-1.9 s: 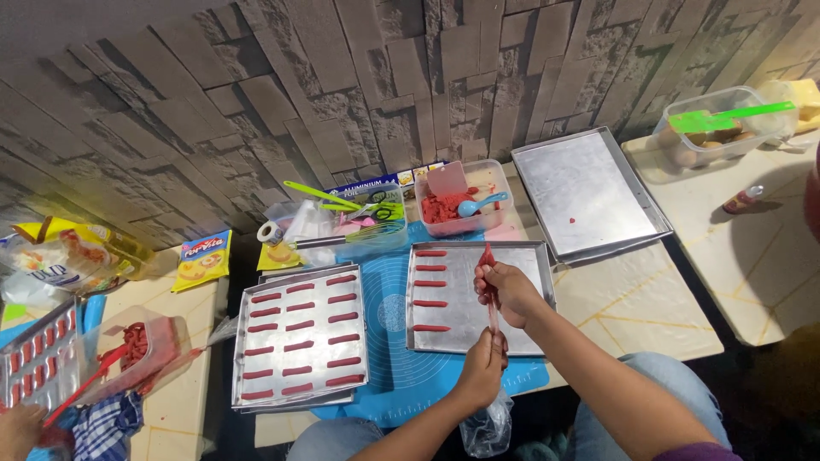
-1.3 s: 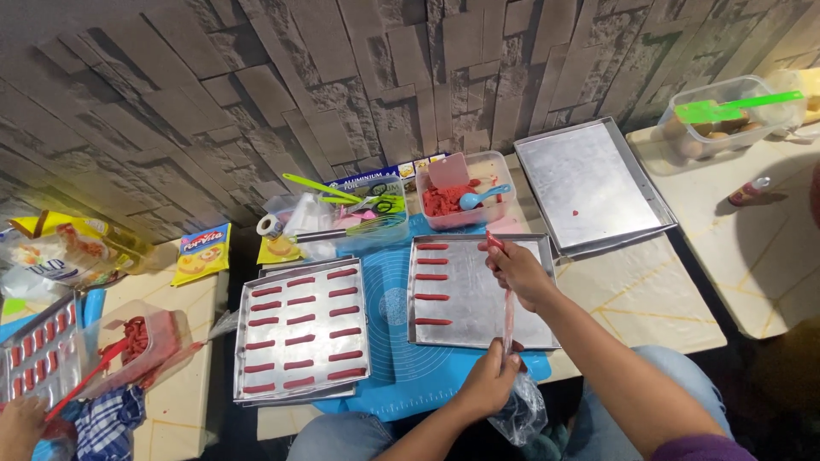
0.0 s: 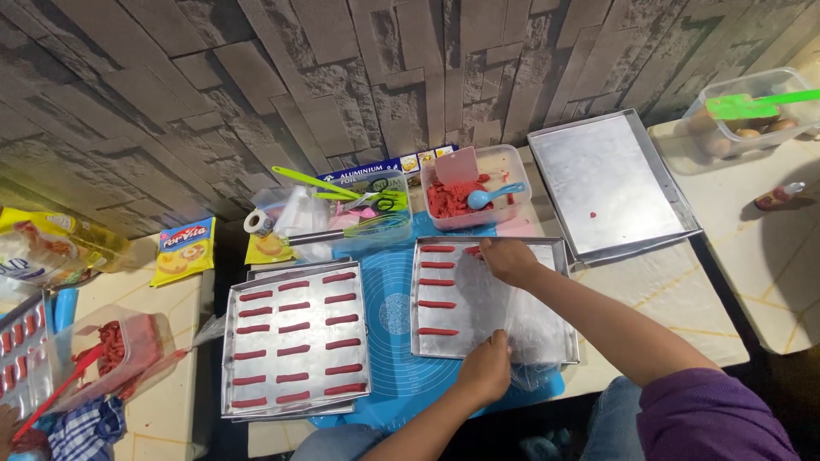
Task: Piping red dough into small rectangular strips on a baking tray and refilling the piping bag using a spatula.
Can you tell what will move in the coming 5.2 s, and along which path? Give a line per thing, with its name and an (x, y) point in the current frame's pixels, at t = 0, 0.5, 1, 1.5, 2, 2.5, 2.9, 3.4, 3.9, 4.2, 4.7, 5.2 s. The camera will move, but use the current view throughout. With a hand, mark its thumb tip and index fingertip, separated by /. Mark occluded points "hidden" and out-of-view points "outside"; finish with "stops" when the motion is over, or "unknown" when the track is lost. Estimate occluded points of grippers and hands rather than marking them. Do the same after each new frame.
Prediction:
clear piping bag with red dough: (523, 314) (523, 315) (525, 317) (527, 316) (530, 316) (531, 316) (530, 316) (530, 316) (530, 316) (532, 317) (538, 320) (499, 375)
left hand: (507, 348)/(505, 349) (504, 348)/(503, 344) (503, 352)/(503, 351) (500, 357)/(504, 348) (495, 359)/(504, 350) (499, 358)/(503, 342) (499, 358)/(503, 339) (493, 362)/(501, 345) (494, 361)/(502, 346) (494, 362)/(502, 344) (502, 359)/(506, 349) (508, 333)/(506, 309)
right hand: (484, 261)/(489, 251) (492, 258)/(492, 251) (496, 259)/(496, 253) (501, 257)/(502, 255) (506, 257)/(504, 257) (502, 259)/(503, 245) (507, 264)/(502, 254) (506, 254)/(505, 253) (517, 260)/(509, 254) (515, 259)/(509, 253) (526, 261)/(524, 259) (491, 292)/(481, 274)

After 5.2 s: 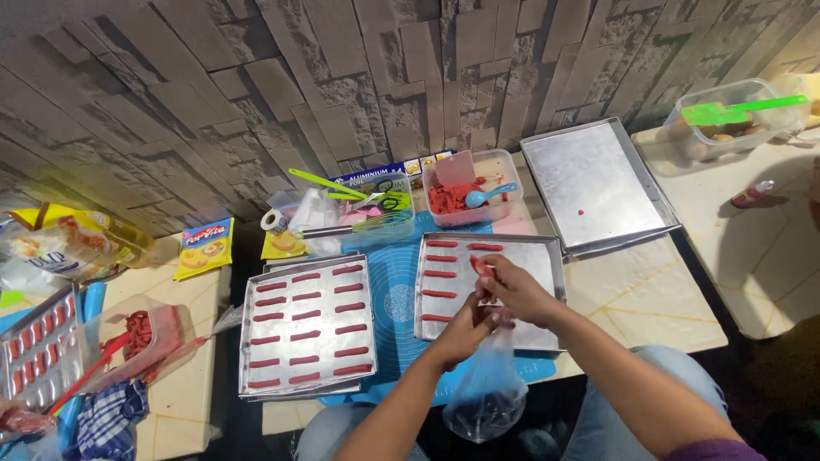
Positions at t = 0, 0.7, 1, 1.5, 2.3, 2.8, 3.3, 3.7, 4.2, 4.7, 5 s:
clear piping bag with red dough: (491, 352) (408, 319) (396, 324) (411, 325) (429, 339) (445, 339) (467, 313) (469, 298) (459, 301) (468, 291) (458, 296)
metal baking tray with a few red dough strips: (488, 291) (484, 282) (526, 276) (617, 174) (600, 182) stops
left hand: (499, 312)/(498, 292) (393, 274)/(398, 259) (376, 268)/(380, 254) (402, 276)/(401, 257) (429, 281)/(424, 270) (441, 281)/(431, 269) (429, 279)/(410, 266) (477, 303)/(458, 273) (446, 288)/(449, 289) (477, 301)/(452, 277) (430, 285)/(437, 286)
right hand: (484, 278)/(476, 263) (544, 261)/(551, 252) (585, 231)/(577, 217) (705, 211)/(708, 207) (631, 230)/(624, 252) (472, 304)/(469, 287) (476, 275)/(474, 276) (480, 267)/(460, 260) (447, 305)/(449, 277) (490, 259)/(481, 264) (465, 289)/(468, 269)

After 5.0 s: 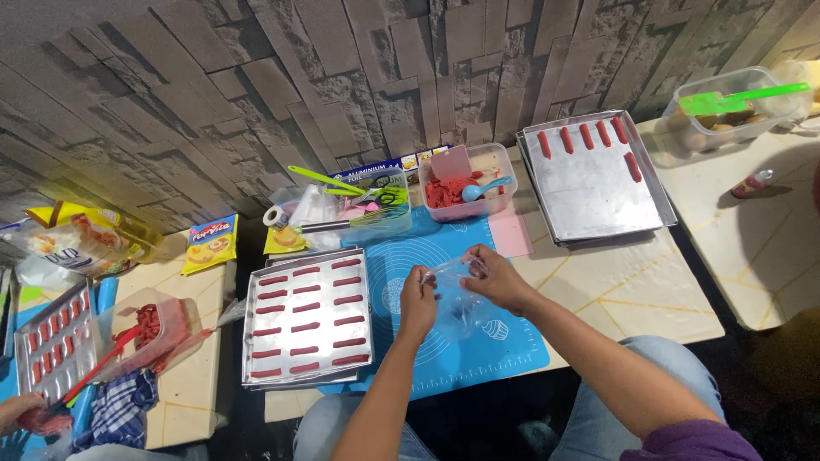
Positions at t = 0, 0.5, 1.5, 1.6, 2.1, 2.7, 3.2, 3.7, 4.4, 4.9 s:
clear piping bag with red dough: (455, 288) (459, 288) (462, 290) (460, 290) (465, 302) (460, 301) (454, 292) (455, 295) (417, 278) (411, 277)
clear plastic tub of red dough with pink scraper: (466, 184) (466, 184) (466, 184) (466, 184) (466, 184) (466, 184) (466, 184) (466, 184) (467, 184) (479, 204)
small blue plastic scoop: (478, 191) (478, 191) (478, 191) (478, 191) (478, 191) (478, 191) (478, 191) (478, 191) (477, 190) (483, 215)
left hand: (427, 278)/(434, 279) (462, 291)/(440, 275) (444, 284)/(438, 272) (441, 278)/(435, 269) (461, 272)/(457, 274) (447, 266)/(457, 278) (429, 265)/(454, 273) (432, 260)/(445, 272) (386, 258)/(402, 260) (384, 256)/(395, 258)
right hand: (461, 282)/(464, 262) (479, 266)/(470, 260) (474, 272)/(470, 260) (471, 269)/(466, 259) (472, 263)/(464, 263) (458, 261)/(455, 266) (466, 268)/(456, 257) (466, 248)/(443, 260) (476, 210)/(469, 195) (480, 227)/(471, 229)

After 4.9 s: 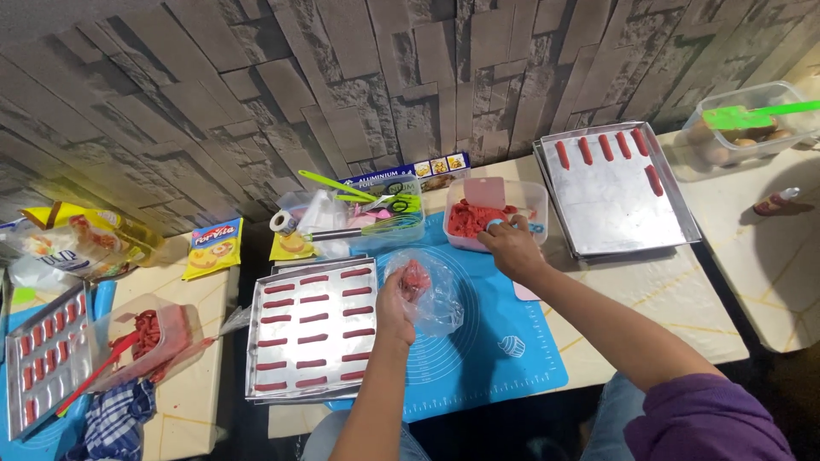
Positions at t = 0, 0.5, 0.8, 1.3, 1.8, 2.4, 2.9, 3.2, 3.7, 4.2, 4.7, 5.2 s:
clear piping bag with red dough: (424, 289) (424, 292) (427, 284) (431, 283) (435, 282) (437, 280) (438, 281) (437, 282) (433, 279) (440, 275) stops
clear plastic tub of red dough with pink scraper: (495, 215) (507, 262) stops
small blue plastic scoop: (500, 227) (512, 274) (510, 265) hidden hidden (470, 270) (468, 274) (465, 270) (476, 249) (449, 276) (452, 263) (460, 251)
left hand: (397, 268)/(408, 269) (426, 273)/(413, 271) (445, 268)/(412, 267) (459, 276)/(433, 272) (458, 274)/(444, 276) (456, 276)/(445, 281) (455, 276)/(449, 279) (455, 275)/(448, 278) (425, 257)/(413, 271) (432, 264)/(438, 255) (428, 270)/(434, 254) (429, 270)/(434, 260)
right hand: (494, 238)/(485, 240) (520, 278)/(523, 269) (527, 275)/(529, 274) (515, 259)/(514, 258) (505, 263)/(506, 270) (477, 273)/(479, 281) (472, 273)/(475, 284) (473, 268)/(472, 277) (492, 266)/(489, 279) (475, 286)/(464, 277) (476, 274)/(467, 271) (478, 269)/(476, 264)

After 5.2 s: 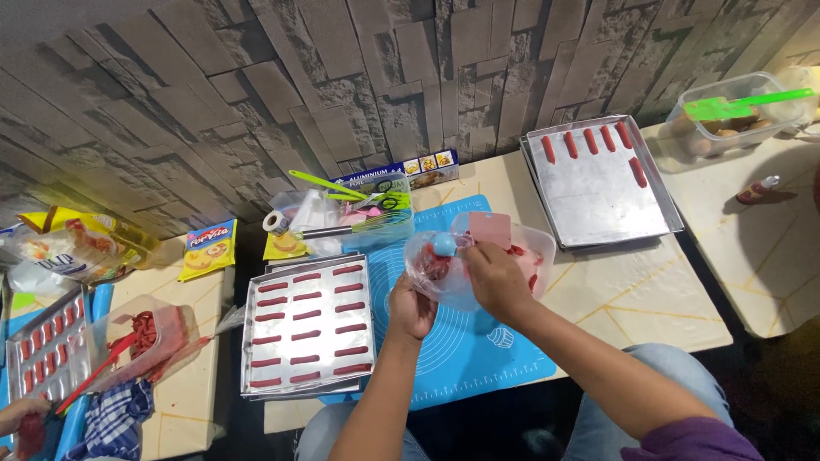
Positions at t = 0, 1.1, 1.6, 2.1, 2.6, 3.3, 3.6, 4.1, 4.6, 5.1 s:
clear piping bag with red dough: (434, 265) (442, 270) (441, 272) (428, 269) (417, 262) (425, 259) (423, 257) stops
small blue plastic scoop: (447, 243) (448, 260) (446, 252) (435, 262) (473, 234) (505, 256) (499, 257) (483, 264) (467, 267) (458, 265)
left hand: (419, 264)/(424, 254) (443, 271)/(436, 254) (454, 273)/(447, 248) (450, 277)/(436, 254) (427, 271)/(409, 251) (444, 261)/(434, 244) (433, 261)/(437, 259) (432, 258)/(438, 260) (429, 257)/(436, 258) (416, 254)/(433, 261)
right hand: (466, 261)/(464, 256) (468, 260)/(466, 267) (469, 265)/(468, 266) (461, 279)/(458, 278) (498, 240)/(495, 241) (516, 264)/(519, 268) (504, 260)/(511, 267) (486, 264)/(490, 269) (468, 266)/(470, 274) (470, 261)/(469, 269)

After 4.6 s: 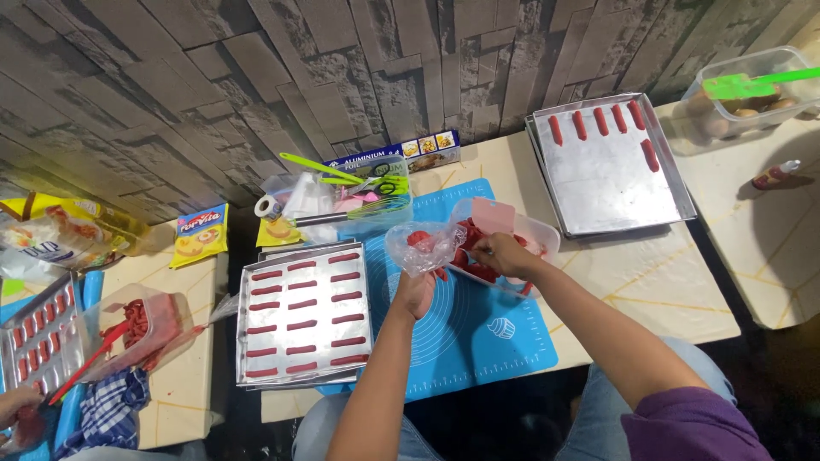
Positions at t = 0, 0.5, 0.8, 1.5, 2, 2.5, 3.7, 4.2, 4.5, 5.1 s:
clear piping bag with red dough: (423, 247) (418, 246) (411, 247) (433, 254) (431, 263) (436, 264) (432, 258) (454, 260) (447, 267) (473, 287)
small blue plastic scoop: (469, 256) (460, 253) (463, 245) (443, 237) (432, 253) (441, 247) (527, 257) stops
left hand: (430, 247)/(438, 248) (417, 243)/(435, 251) (422, 245)/(426, 235) (448, 263)/(437, 239) (451, 270)/(444, 246) (450, 270)/(442, 252) (437, 251)/(434, 243) (447, 258)/(451, 255) (442, 257)/(445, 260) (491, 291)/(488, 291)
right hand: (470, 255)/(472, 263) (472, 249)/(471, 258) (476, 243)/(474, 249) (468, 256)/(459, 245) (463, 271)/(440, 260) (470, 262)/(461, 262) (464, 261)/(457, 258) (482, 232)/(486, 218) (444, 275)/(448, 258) (472, 252)/(471, 274)

